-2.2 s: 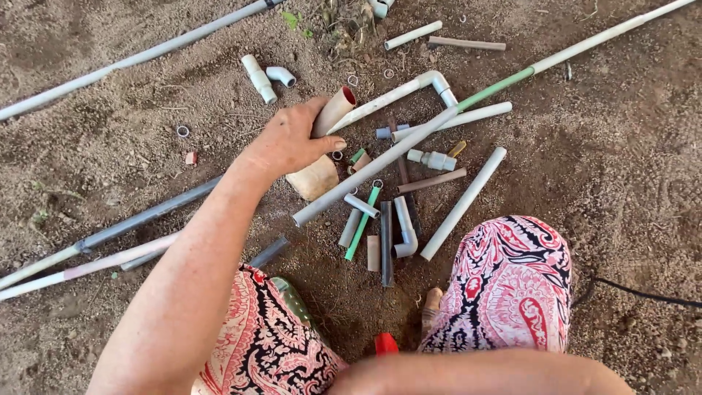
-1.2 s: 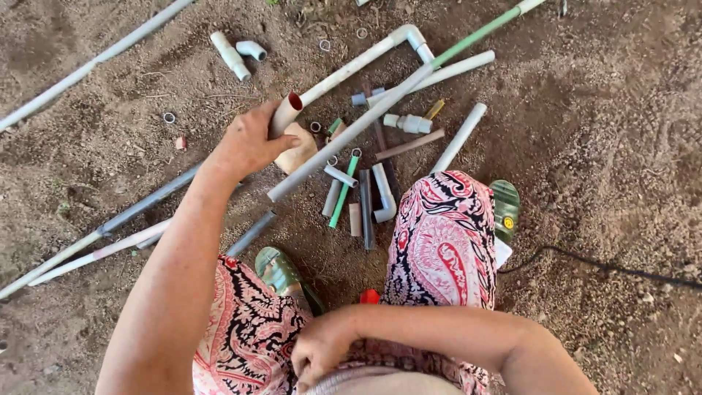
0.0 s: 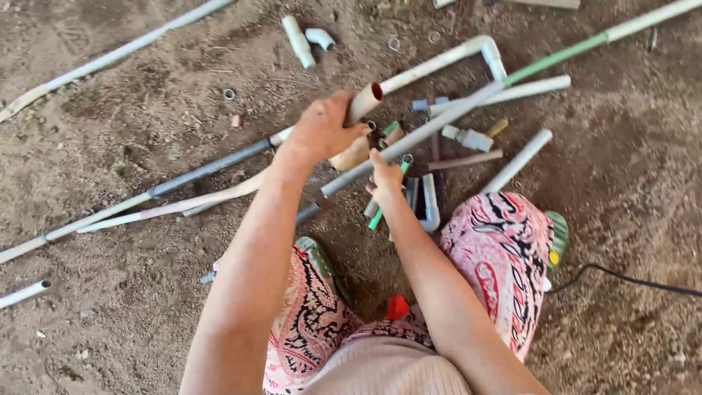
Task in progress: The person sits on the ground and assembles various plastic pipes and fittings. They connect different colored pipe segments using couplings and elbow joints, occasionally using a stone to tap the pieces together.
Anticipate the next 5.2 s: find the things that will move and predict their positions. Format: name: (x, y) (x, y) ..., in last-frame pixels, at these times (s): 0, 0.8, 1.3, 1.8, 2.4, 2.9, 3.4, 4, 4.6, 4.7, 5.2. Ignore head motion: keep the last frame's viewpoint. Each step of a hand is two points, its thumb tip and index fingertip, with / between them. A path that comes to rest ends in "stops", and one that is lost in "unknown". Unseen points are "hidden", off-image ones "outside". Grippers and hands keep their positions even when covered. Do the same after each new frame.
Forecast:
long bent beige pipe: (236, 192) (234, 200) (235, 194) (236, 192) (241, 192) (227, 204) (227, 195) (234, 200) (230, 193) (231, 192) (239, 190)
green and grey joined pipe: (607, 36) outside (571, 0) (544, 34) (553, 43) (579, 45) (557, 26) (414, 104) (458, 79) (476, 63) (489, 54)
straight light grey pipe: (415, 137) (412, 107) (378, 137) (358, 156) (349, 168) (333, 179) (275, 181) (208, 245) (240, 227) (237, 222) (254, 240)
left hand: (365, 133)/(356, 102) (374, 131)/(364, 104) (375, 172)/(367, 136) (372, 162)/(370, 139) (375, 167)/(371, 141) (367, 177)/(362, 146) (363, 108)/(344, 93) (374, 138)/(354, 124) (361, 119)/(340, 107) (368, 123)/(347, 109) (372, 160)/(359, 129)
right hand: (372, 150)/(387, 164) (346, 153)/(350, 135) (317, 186)/(319, 176) (512, 343)/(501, 321) (401, 64)/(416, 54) (502, 69)/(500, 80) (445, 48)/(451, 56) (328, 170)/(330, 161) (384, 114)/(386, 112) (406, 91)/(405, 92) (419, 88)/(419, 94)

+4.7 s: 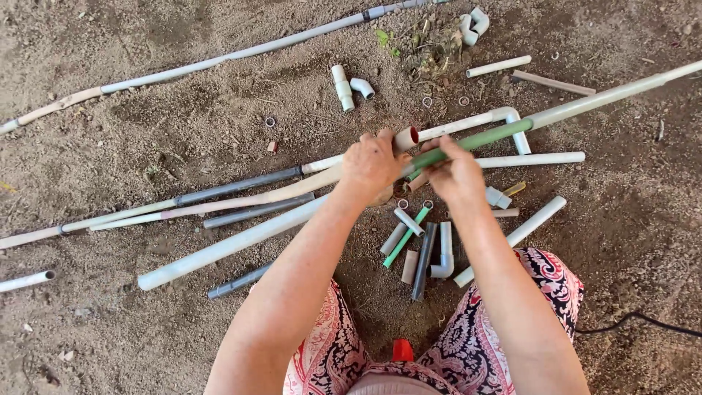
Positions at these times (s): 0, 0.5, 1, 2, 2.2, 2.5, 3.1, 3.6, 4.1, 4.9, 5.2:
long bent beige pipe: (265, 197) (271, 197) (276, 202) (269, 216) (271, 216) (271, 216) (272, 222) (261, 214) (243, 209) (248, 203) (245, 199)
green and grey joined pipe: (530, 123) (538, 116) (602, 108) (624, 110) (630, 110) (646, 110) (636, 114) (593, 129) (567, 142) (555, 137) (555, 136)
straight light grey pipe: (274, 226) (281, 247) (285, 238) (350, 237) stops
off-white pipe with small elbow: (682, 71) (690, 61) hidden hidden hidden hidden hidden hidden outside outside outside
left hand: (406, 156)/(388, 141) (401, 190)/(394, 160) (390, 208)/(393, 177) (422, 178)/(411, 167) (423, 176)/(411, 164) (429, 189)/(405, 190) (435, 194)/(411, 199) (421, 189)/(401, 184) (404, 184)/(385, 183) (405, 185)/(395, 172) (402, 182)/(395, 167)
right hand: (447, 134)/(445, 135) (458, 133)/(456, 139) (537, 116)/(530, 127) (561, 114)/(556, 124) (571, 114)/(568, 120) (590, 114)/(588, 123) (577, 118)/(576, 117) (527, 131)/(515, 145) (491, 136)/(480, 150) (539, 133)/(519, 143) (551, 134)/(528, 142)

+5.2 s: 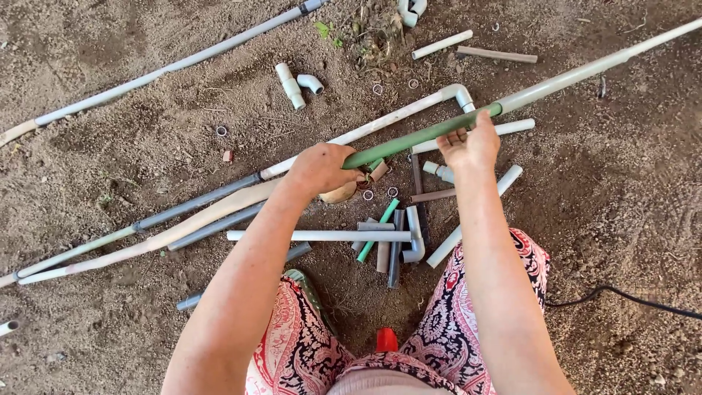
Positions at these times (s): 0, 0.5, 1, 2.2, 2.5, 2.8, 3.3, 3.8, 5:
long bent beige pipe: (203, 217) (207, 224) (198, 233) (208, 235) (208, 234) (209, 232) (208, 232) (209, 235) (216, 219)
green and grey joined pipe: (499, 108) (502, 109) (499, 108) (450, 123) (451, 123) (428, 130) (440, 125) (473, 116) (423, 123)
off-white pipe with small elbow: (668, 36) (671, 35) (643, 45) hidden hidden hidden hidden hidden hidden
left hand: (360, 175)/(352, 162) (364, 182)/(353, 172) (362, 184)/(353, 168) (368, 171)/(358, 154) (364, 167)/(355, 146) (348, 152)/(338, 131) (343, 152)/(333, 131) (327, 147)/(321, 128) (184, 237)/(209, 242)
right hand: (494, 106)/(476, 117) (494, 106)/(480, 117) (456, 115)/(453, 123) (419, 128)/(418, 125) (429, 122)/(423, 122) (428, 120)/(423, 121) (423, 123)/(418, 124) (423, 124)/(419, 125) (424, 117)/(421, 119)

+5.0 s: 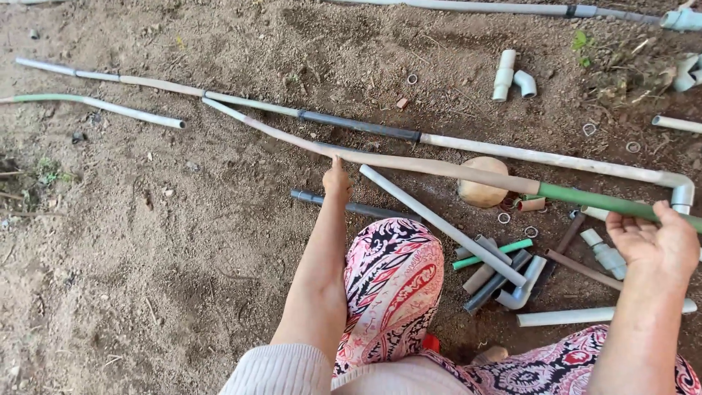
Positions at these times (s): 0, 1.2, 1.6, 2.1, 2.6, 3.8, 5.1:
long bent beige pipe: (367, 158) (341, 140) (342, 161) (282, 138) (283, 163) (243, 143) (232, 123)
green and grey joined pipe: (653, 212) (636, 204) (640, 210) (636, 222) (550, 226) (534, 202) (480, 185)
left hand: (333, 155)/(347, 171) (268, 113)/(282, 107) (270, 142)/(284, 138) (225, 115)/(237, 115) (343, 176)/(350, 179) (299, 151)/(307, 154) (320, 158)/(320, 159)
right hand: (663, 207)/(652, 205) (623, 194)/(620, 191) (659, 202)/(648, 200) (559, 208)/(554, 205) (469, 206)/(468, 215) outside (604, 190)/(594, 191)

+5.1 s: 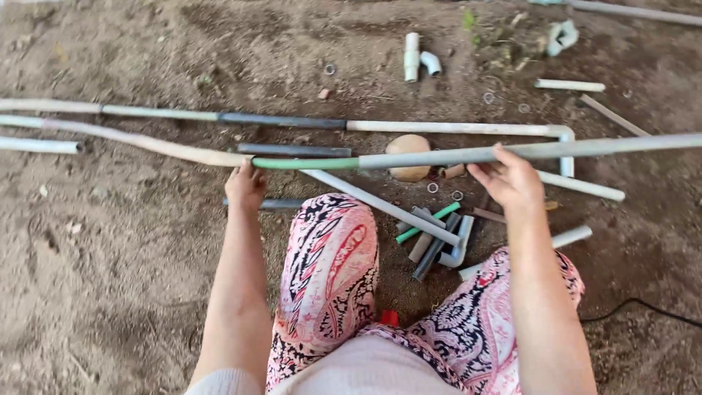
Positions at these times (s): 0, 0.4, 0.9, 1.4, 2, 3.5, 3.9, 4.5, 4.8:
long bent beige pipe: (126, 137) (144, 141) (158, 144) (161, 143) (167, 148) (148, 169) (137, 172) (128, 164) (153, 163)
green and grey joined pipe: (400, 160) (428, 156) (445, 156) (447, 156) (395, 159) (326, 191) (311, 193) (294, 197) (292, 187)
off-white pipe with small elbow: (653, 143) (680, 157) (670, 151) (671, 152) outside outside outside outside (675, 220)
left hand: (242, 162)/(242, 163) (261, 153)/(267, 155) (284, 152)/(286, 160) (287, 151)/(287, 160) (252, 159)/(257, 158) (436, 181)/(438, 170) (453, 202)/(441, 180) (426, 215)/(418, 200) (406, 197)/(401, 180)
right hand: (497, 145)/(491, 149) (491, 146)/(487, 153) (499, 144)/(497, 150) (498, 145)/(500, 150) (470, 149)/(473, 158) (569, 141)/(543, 147) (596, 145)/(568, 158) outside/(694, 185) (647, 194)/(645, 191)

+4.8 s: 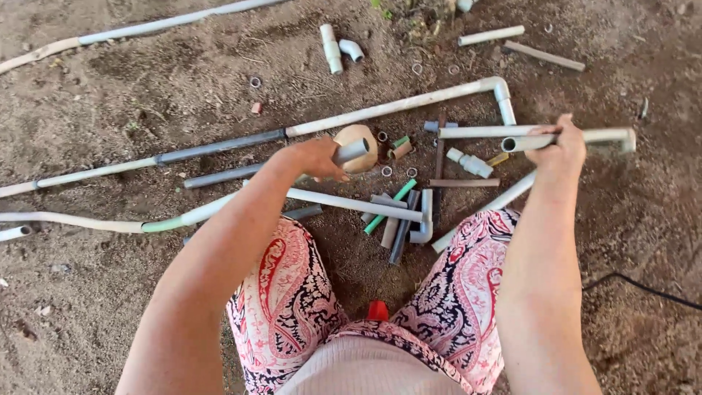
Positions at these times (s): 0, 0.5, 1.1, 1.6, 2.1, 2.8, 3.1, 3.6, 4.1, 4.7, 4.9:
long bent beige pipe: (60, 218) (69, 217) (61, 211) (60, 205) (44, 208) (23, 224) (26, 221) (42, 218) (68, 209) (73, 203) (82, 196)
off-white pipe with small elbow: (587, 136) (563, 147) (526, 152) stops
short dark grey pipe: (404, 227) (404, 227) (404, 227) (404, 227) (401, 241) (405, 239) (404, 162) (447, 106) (413, 150) (399, 175) (399, 175)
right hand: (569, 118)/(565, 115) (548, 142)/(548, 141) (465, 120)/(471, 117) (418, 185)/(428, 187) (415, 200)/(420, 199) (413, 196)/(416, 194) (417, 140)/(425, 141) (511, 89)/(516, 87) (441, 143)/(447, 151) (394, 195)/(392, 192) (401, 195)/(407, 198)

